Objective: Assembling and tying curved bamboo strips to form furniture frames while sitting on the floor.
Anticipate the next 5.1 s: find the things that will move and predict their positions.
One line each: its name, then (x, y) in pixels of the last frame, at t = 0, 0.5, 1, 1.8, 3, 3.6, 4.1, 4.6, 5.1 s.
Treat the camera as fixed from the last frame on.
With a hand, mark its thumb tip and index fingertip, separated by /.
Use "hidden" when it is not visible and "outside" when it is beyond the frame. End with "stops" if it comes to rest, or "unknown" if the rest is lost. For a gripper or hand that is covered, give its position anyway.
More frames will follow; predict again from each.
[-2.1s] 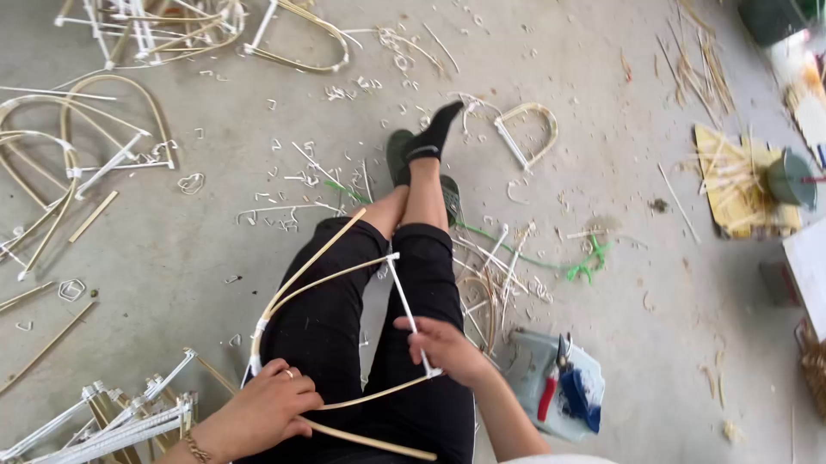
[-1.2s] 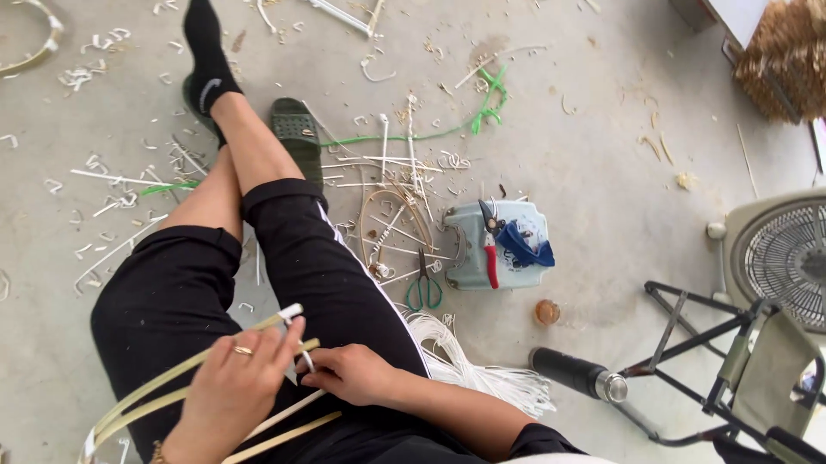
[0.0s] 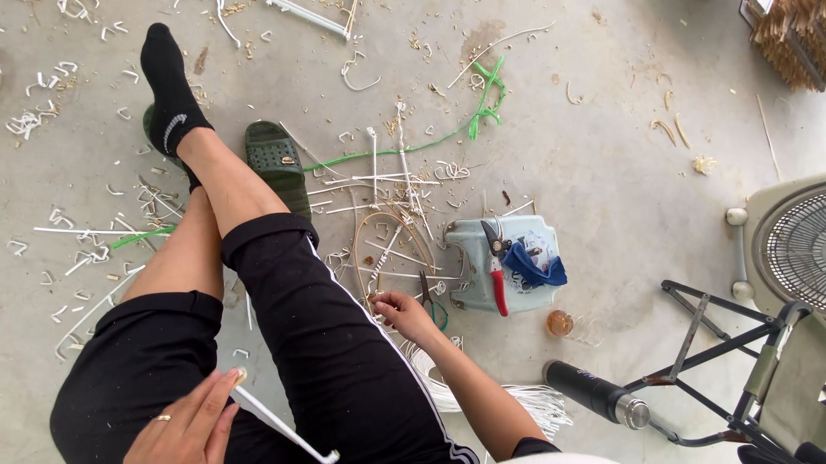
curved bamboo frame with white bindings: (245, 419) (242, 401) (240, 404) (238, 410) hidden outside hidden hidden hidden
white-wrapped crossbar stick with binding strip: (374, 165) (374, 165) (374, 171) (343, 190) (266, 422) (225, 305) (261, 363) (245, 372) (220, 433)
right hand: (377, 305)/(372, 303) (382, 272)/(379, 271) (375, 220)/(375, 216) (409, 225)/(403, 221) (365, 345)/(354, 341) (314, 312)/(300, 304) (307, 326)/(301, 324) (277, 358)/(275, 336) (323, 395)/(340, 384)

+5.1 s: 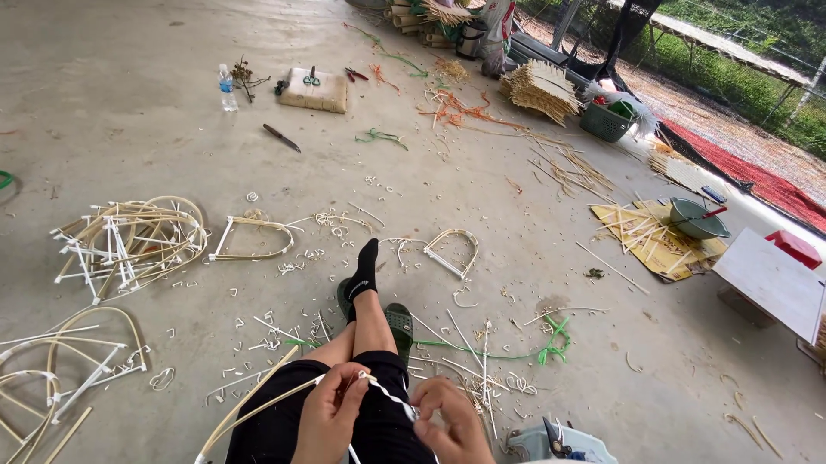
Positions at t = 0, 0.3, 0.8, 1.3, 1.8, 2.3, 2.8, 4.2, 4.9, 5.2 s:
curved bamboo frame with white bindings: (265, 410) (265, 410) (265, 410) (265, 410) (265, 410) (265, 410) (257, 440) (303, 384) (302, 388) (309, 388)
white-wrapped crossbar stick with binding strip: (355, 419) (346, 436) outside outside outside outside outside outside stops
left hand: (361, 381)/(367, 375) (350, 382)/(360, 377) (356, 397)/(368, 393) (346, 395)/(355, 397) (349, 402)/(355, 409) (372, 438)/(376, 445) (316, 395)/(279, 352) outside/(367, 453) outside outside
right hand: (416, 425)/(428, 421) (399, 434)/(401, 414) (395, 409)/(393, 405) (414, 412)/(413, 404) (450, 411)/(448, 405) (382, 446)/(375, 435) (393, 442)/(403, 445) outside outside outside

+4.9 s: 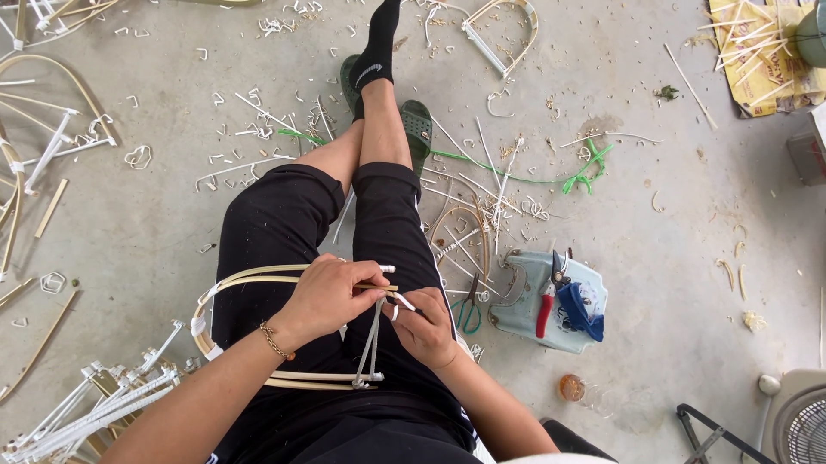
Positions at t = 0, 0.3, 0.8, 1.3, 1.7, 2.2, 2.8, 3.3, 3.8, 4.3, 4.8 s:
curved bamboo frame with white bindings: (292, 325) (296, 324) (296, 324) (313, 324) (317, 326) (313, 326) (309, 343) (302, 344) (317, 346) (303, 340) (306, 341)
white-wrapped crossbar stick with binding strip: (369, 339) (372, 340) (373, 340) (381, 341) (378, 336) (382, 355) (377, 343) (374, 343) (378, 345) (368, 342) (369, 343)
left hand: (384, 294)/(380, 288) (385, 296)/(384, 293) (387, 302)/(389, 296) (387, 303)/(394, 290) (374, 298)/(388, 287) (383, 329)/(389, 318) (372, 298)/(372, 295) (379, 301)/(385, 298) (381, 304)/(377, 291) (376, 304)/(380, 297) (373, 303)/(375, 297)
right hand: (386, 310)/(389, 311) (385, 310)/(389, 309) (396, 299)/(402, 291) (384, 269)/(389, 267) (388, 251)/(385, 248) (376, 261)/(373, 254) (379, 342)/(393, 311) (410, 310)/(417, 309) (402, 292)/(407, 286) (391, 298)/(388, 292) (386, 302)/(385, 297)

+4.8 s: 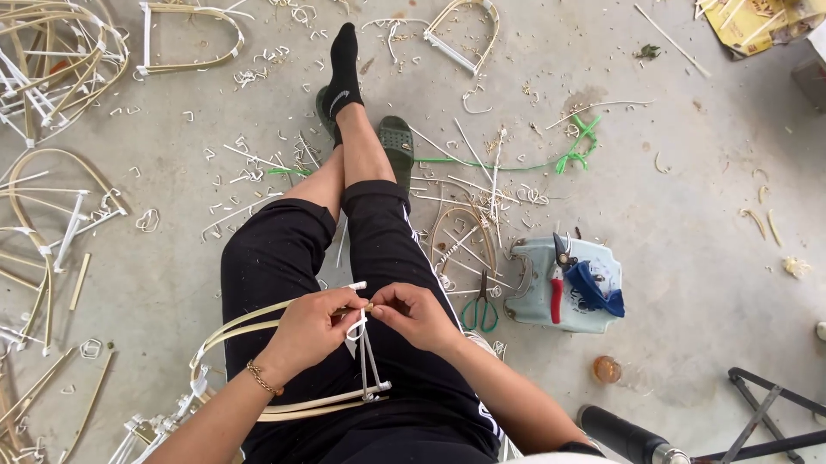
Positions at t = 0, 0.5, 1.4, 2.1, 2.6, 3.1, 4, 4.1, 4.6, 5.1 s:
left hand: (359, 314)/(362, 308) (357, 309)/(365, 299) (369, 307)/(361, 308) (372, 307)/(366, 307) (371, 308)/(364, 305) (373, 310)/(364, 305) (358, 305)/(359, 302) (361, 306)/(359, 305) (368, 304)/(353, 305) (357, 304)/(368, 292)
right hand: (376, 312)/(375, 307) (375, 326)/(369, 319) (380, 293)/(375, 298) (390, 289)/(381, 283) (387, 299)/(386, 299) (378, 285)/(374, 286) (369, 310)/(383, 299) (368, 309)/(386, 296) (374, 300)/(366, 294) (376, 302)/(366, 296)

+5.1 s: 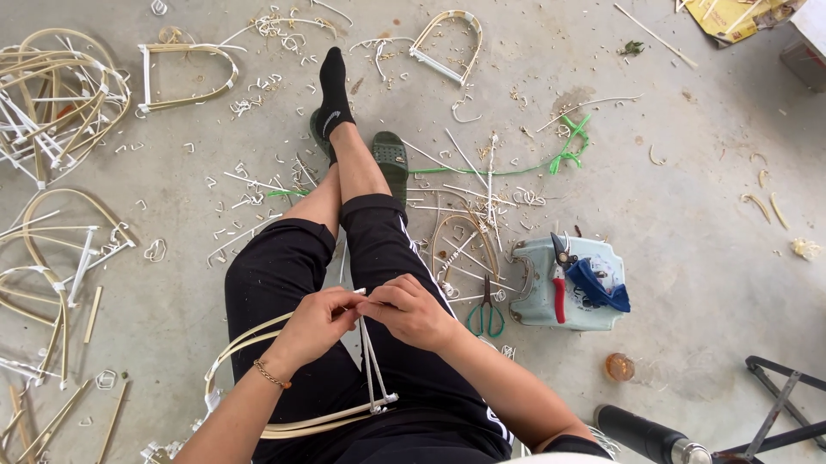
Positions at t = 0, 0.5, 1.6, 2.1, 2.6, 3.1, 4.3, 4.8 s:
curved bamboo frame with white bindings: (297, 367) (294, 367) (289, 363) (276, 326) (288, 314) (251, 371) (284, 384) (282, 378)
white-wrapped crossbar stick with binding strip: (368, 363) (367, 365) (364, 362) (306, 246) (324, 241) (336, 385) (373, 378) (375, 387)
left hand: (357, 312)/(367, 299) (359, 321)/(371, 310) (363, 317)/(356, 314) (331, 287)/(342, 269) (353, 407)/(364, 388) (201, 277)/(217, 248) (350, 330)/(345, 326) (332, 297)/(318, 301)
right hand: (375, 308)/(365, 302) (367, 319)/(368, 316) (360, 314)/(360, 306) (346, 336)/(342, 331) (358, 295)/(352, 258) (326, 344)/(313, 337) (370, 367)/(364, 367) (376, 365)/(363, 354)

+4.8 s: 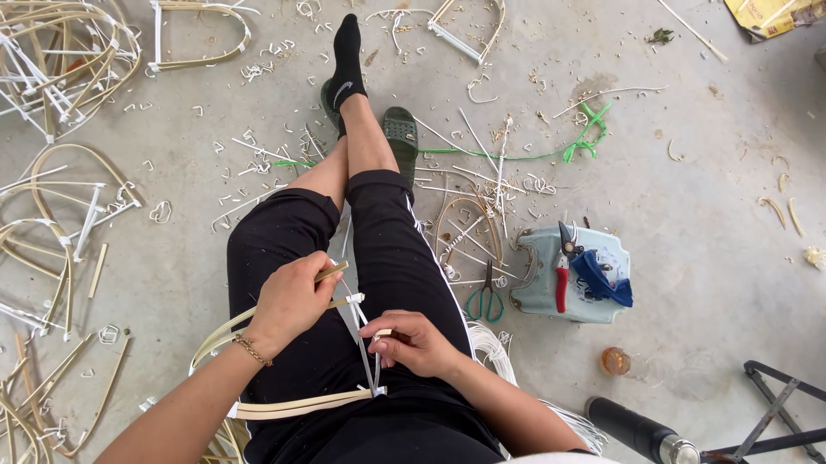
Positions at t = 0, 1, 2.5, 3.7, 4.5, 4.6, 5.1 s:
curved bamboo frame with white bindings: (287, 351) (293, 363) (277, 289) (277, 289) (277, 289) (277, 289) (308, 309)
white-wrapped crossbar stick with binding strip: (377, 363) (381, 364) (357, 373) (356, 359) (373, 325) (374, 326) (375, 359)
left hand: (338, 274)/(324, 277) (386, 333)/(378, 320) (400, 318)/(409, 304) (383, 306)/(396, 288) (384, 283)/(384, 267) (380, 284)/(381, 269) (284, 199)/(276, 191)
right hand: (379, 343)/(367, 331) (398, 327)/(397, 325) (419, 317)/(411, 308) (442, 279)/(440, 288) (401, 260)/(390, 261) (401, 261)/(390, 261) (379, 300)/(375, 312)

